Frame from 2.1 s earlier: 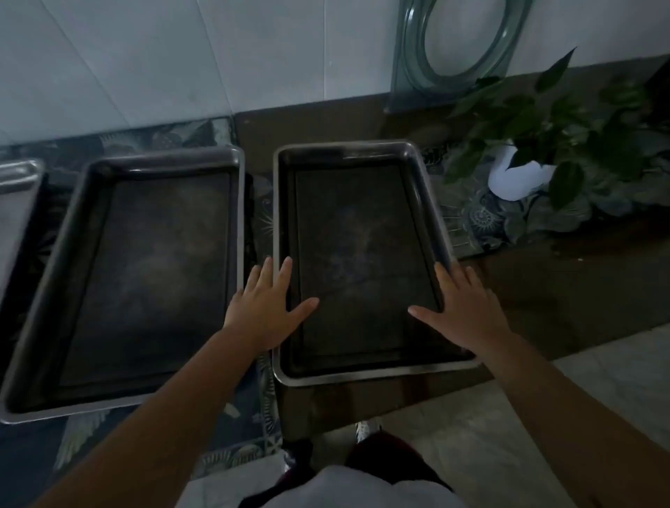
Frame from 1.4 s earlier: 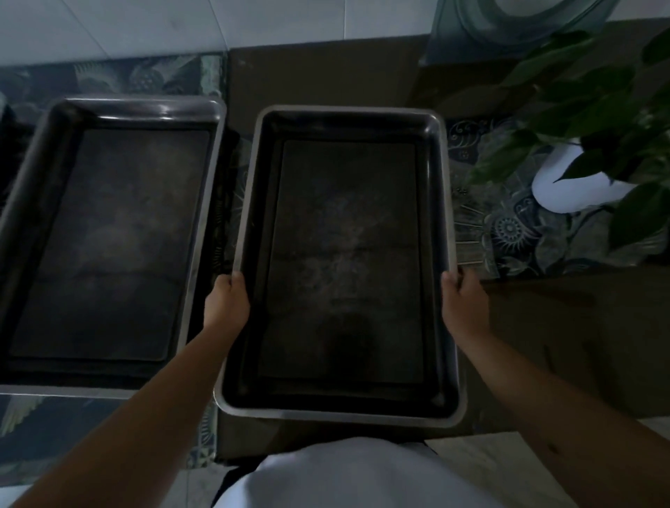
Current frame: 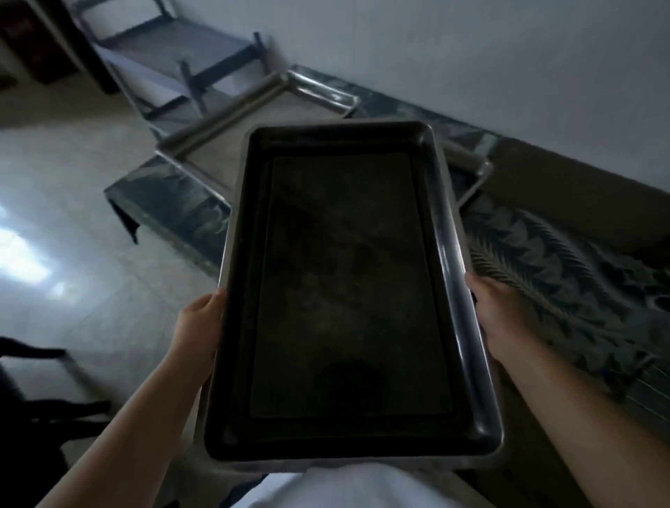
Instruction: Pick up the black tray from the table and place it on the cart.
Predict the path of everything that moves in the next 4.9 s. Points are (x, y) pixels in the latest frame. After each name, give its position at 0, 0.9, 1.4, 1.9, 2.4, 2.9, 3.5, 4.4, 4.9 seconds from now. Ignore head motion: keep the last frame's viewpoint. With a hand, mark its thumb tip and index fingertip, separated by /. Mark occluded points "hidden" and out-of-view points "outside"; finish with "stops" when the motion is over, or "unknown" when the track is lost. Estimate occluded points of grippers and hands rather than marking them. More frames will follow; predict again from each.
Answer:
deep black metal tray: (348, 285) (13, 365) outside outside outside outside (59, 42) (122, 32) (132, 31)
left hand: (226, 289)/(239, 307) outside outside outside outside outside (32, 45)/(34, 57) (84, 41)/(90, 51) (94, 42)/(103, 49)
right hand: (464, 277)/(458, 295) (148, 265)/(156, 286) (100, 193)/(115, 213) (74, 160)/(85, 177) (68, 129)/(73, 140) (93, 83)/(90, 91) (126, 53)/(123, 60) (188, 44)/(186, 53) (196, 39)/(201, 50)

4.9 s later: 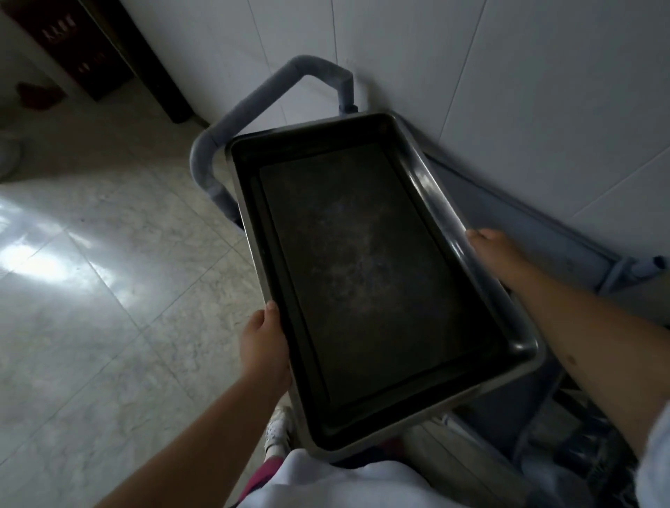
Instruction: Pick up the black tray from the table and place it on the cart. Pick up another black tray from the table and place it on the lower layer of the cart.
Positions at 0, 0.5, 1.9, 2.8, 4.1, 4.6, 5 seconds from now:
deep black metal tray: (361, 270) (378, 260) (414, 236) (409, 214) stops
left hand: (272, 304)/(292, 317) (330, 320)/(342, 329) (383, 323)/(378, 324) (295, 471)/(348, 384) unknown
right hand: (468, 231)/(465, 245) (489, 217)/(503, 212) (533, 328)/(568, 320) outside unknown

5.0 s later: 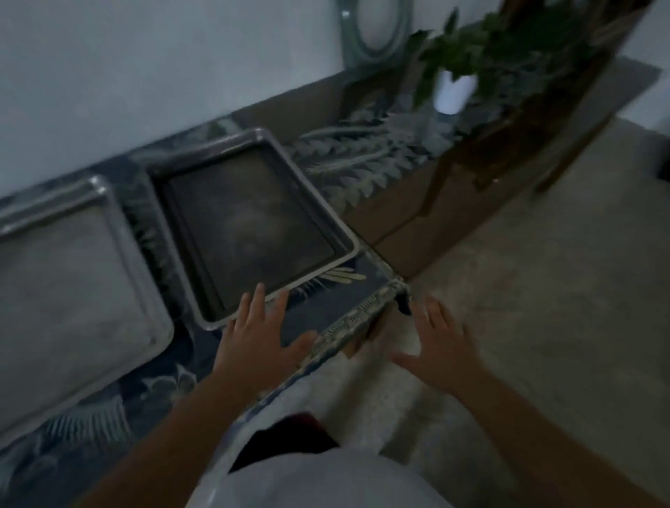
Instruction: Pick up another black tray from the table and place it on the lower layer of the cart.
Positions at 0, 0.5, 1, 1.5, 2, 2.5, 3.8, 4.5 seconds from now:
black metal tray: (249, 225) (249, 225) (250, 227) (254, 235) (261, 236) (204, 278) outside outside
left hand: (314, 332)/(282, 284) (241, 288)/(203, 275) (207, 270)/(187, 283) (185, 277)/(203, 288) (192, 279)/(214, 289) (131, 371)/(162, 368) unknown
right hand: (387, 348)/(413, 297) (313, 272)/(322, 233) (304, 222)/(317, 195) (321, 194)/(326, 210) (325, 182)/(331, 198) (274, 200)/(286, 213) outside outside

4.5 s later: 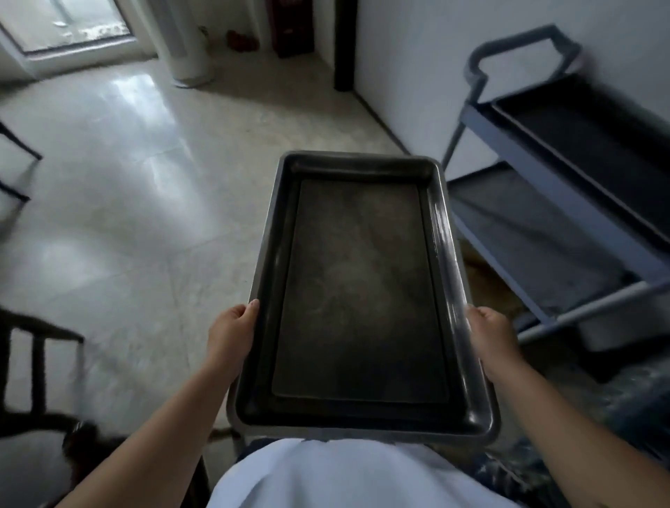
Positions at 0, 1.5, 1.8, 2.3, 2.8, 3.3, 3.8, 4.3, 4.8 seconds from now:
black metal tray: (361, 289) (488, 217) (489, 218) (493, 216) (498, 214) (508, 213) (521, 212) stops
left hand: (254, 300)/(261, 329) (433, 203)/(420, 209) (437, 203)/(425, 211) (441, 205)/(438, 213) (441, 217)/(440, 226) (466, 242)/(467, 244) (495, 253)/(496, 256) (518, 260)/(517, 264) (518, 260)/(510, 266)
right hand: (467, 306)/(469, 328) (511, 286)/(500, 291) (516, 281)/(506, 283) (534, 271)/(523, 282) (484, 287)/(484, 287) (550, 291)/(544, 290) (529, 298)/(520, 294) (564, 295)/(556, 298) (559, 293)/(548, 297)

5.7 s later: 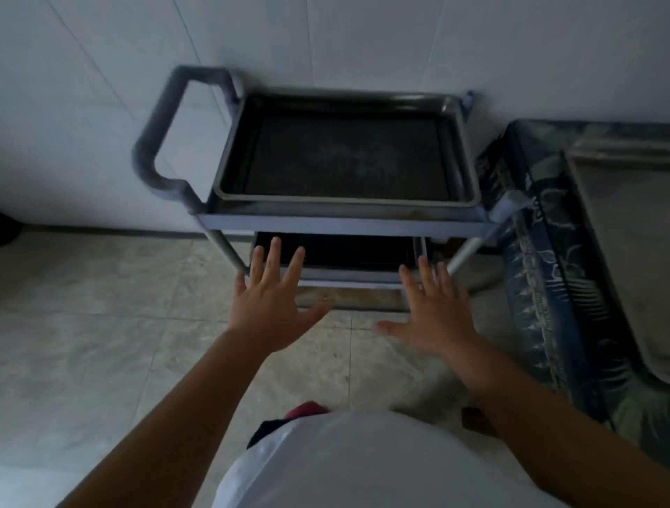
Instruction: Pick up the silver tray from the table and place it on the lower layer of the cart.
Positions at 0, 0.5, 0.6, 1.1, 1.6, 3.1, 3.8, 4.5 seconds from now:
silver metal tray: (633, 246) (633, 246) (633, 246) (633, 246) (633, 246) (631, 269) (630, 273) (643, 289)
left hand: (328, 303)/(297, 244) (355, 290)/(343, 219) (395, 307)/(393, 230) outside outside outside/(630, 281) (616, 275)/(617, 297) (666, 308)/(654, 327)
right hand: (375, 323)/(403, 265) (422, 348)/(489, 298) (454, 373)/(533, 330) outside outside outside outside outside

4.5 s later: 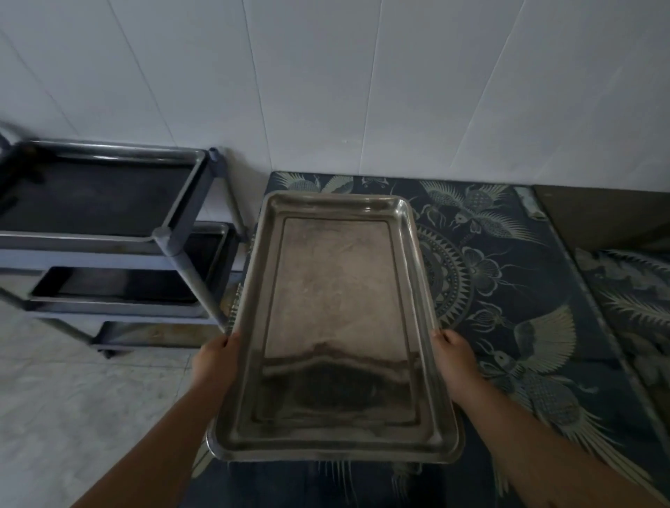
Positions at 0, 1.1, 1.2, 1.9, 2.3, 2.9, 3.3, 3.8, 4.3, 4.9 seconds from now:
silver metal tray: (335, 319) outside outside outside outside outside outside outside (77, 417) (144, 350)
left hand: (236, 330)/(242, 349) outside outside outside outside outside outside outside outside (91, 363)/(90, 375)
right hand: (433, 330)/(427, 343) (147, 412)/(160, 422) (85, 437)/(100, 442) outside outside outside outside (66, 500)/outside (140, 439)/(130, 453) (194, 362)/(188, 368)

